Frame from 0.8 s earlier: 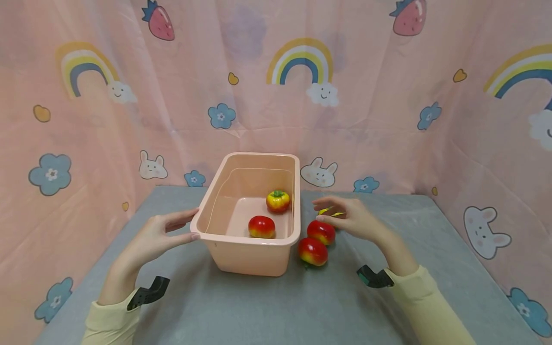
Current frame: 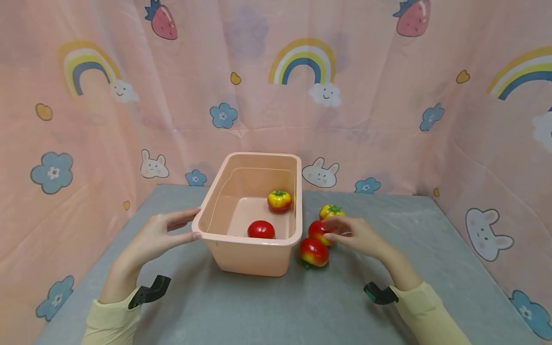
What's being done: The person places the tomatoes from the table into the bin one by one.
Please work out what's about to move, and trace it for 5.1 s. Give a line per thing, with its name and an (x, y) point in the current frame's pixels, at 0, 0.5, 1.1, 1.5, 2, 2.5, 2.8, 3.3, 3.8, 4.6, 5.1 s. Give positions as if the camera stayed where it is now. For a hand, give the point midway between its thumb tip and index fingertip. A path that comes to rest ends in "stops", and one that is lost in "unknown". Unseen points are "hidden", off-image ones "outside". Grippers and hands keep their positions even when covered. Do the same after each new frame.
red tomato with yellow patch and green stem: (314, 252) (314, 252) (314, 252) (312, 252) (311, 252) (310, 252) (311, 252) (311, 252) (314, 251) (321, 245) (325, 240)
right hand: (330, 230) (332, 235) (329, 245) (326, 249) (322, 250) (320, 250) (320, 251) (321, 251) (324, 249) (332, 245) (336, 240)

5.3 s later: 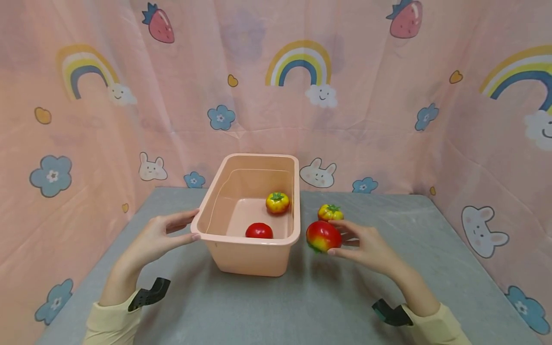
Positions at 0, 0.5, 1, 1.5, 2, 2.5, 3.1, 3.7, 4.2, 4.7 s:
red tomato with yellow patch and green stem: (323, 236) (324, 227) (323, 215) (315, 204) (308, 196) (298, 191) (286, 184) (271, 181) (250, 227) hidden
right hand: (335, 237) (336, 229) (334, 216) (326, 205) (320, 198) (309, 192) (298, 186) (282, 181) (275, 178) (291, 182)

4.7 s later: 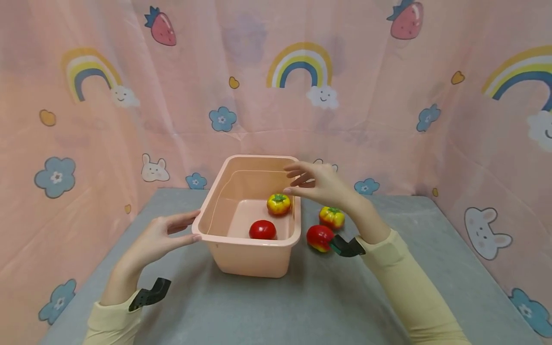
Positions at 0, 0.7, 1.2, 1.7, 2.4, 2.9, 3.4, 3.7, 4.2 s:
right hand: (291, 183) (310, 189) (318, 198) (323, 206) (330, 217) (333, 223) (331, 231) (328, 236) (325, 237)

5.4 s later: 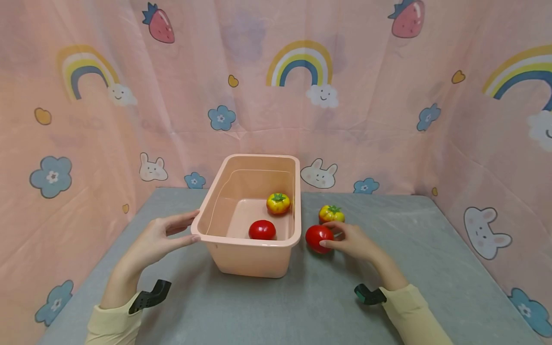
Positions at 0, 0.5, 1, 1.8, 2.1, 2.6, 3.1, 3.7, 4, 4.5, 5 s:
red tomato: (319, 239) (323, 236) (328, 232) (334, 220) (333, 215) (328, 205) (316, 195) (299, 185) (291, 182) (275, 178) (265, 233)
right hand: (328, 234) (332, 232) (338, 230) (345, 217) (344, 211) (337, 202) (325, 193) (309, 184) (301, 181) (284, 173) (288, 173)

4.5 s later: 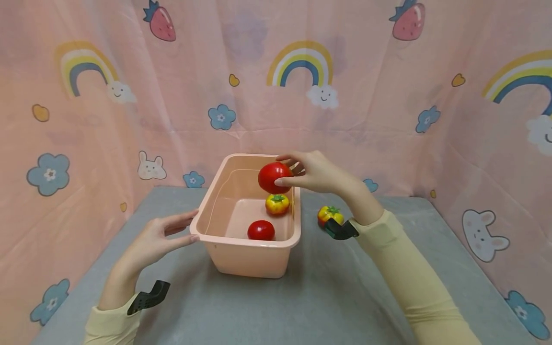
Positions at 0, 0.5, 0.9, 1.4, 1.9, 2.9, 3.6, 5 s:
red tomato: (275, 178) (264, 233) stops
right hand: (285, 174) (289, 173) (301, 176) (312, 182) (322, 189) (338, 202) (338, 210) (333, 217)

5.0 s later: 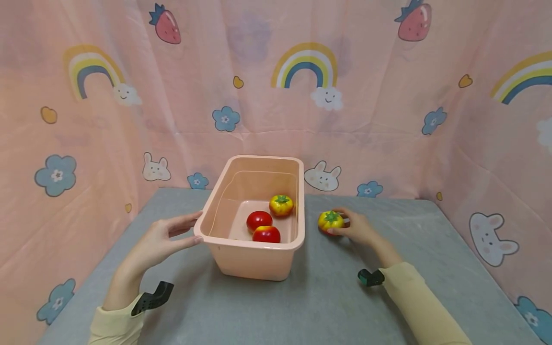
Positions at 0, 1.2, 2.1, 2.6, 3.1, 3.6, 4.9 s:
yellow-red tomato with green stem: (331, 222) (338, 219) (343, 215) (344, 212) (343, 209) (339, 204) (301, 186)
right hand: (337, 219) (344, 216) (350, 212) (351, 210) (349, 206) (344, 203) (308, 187)

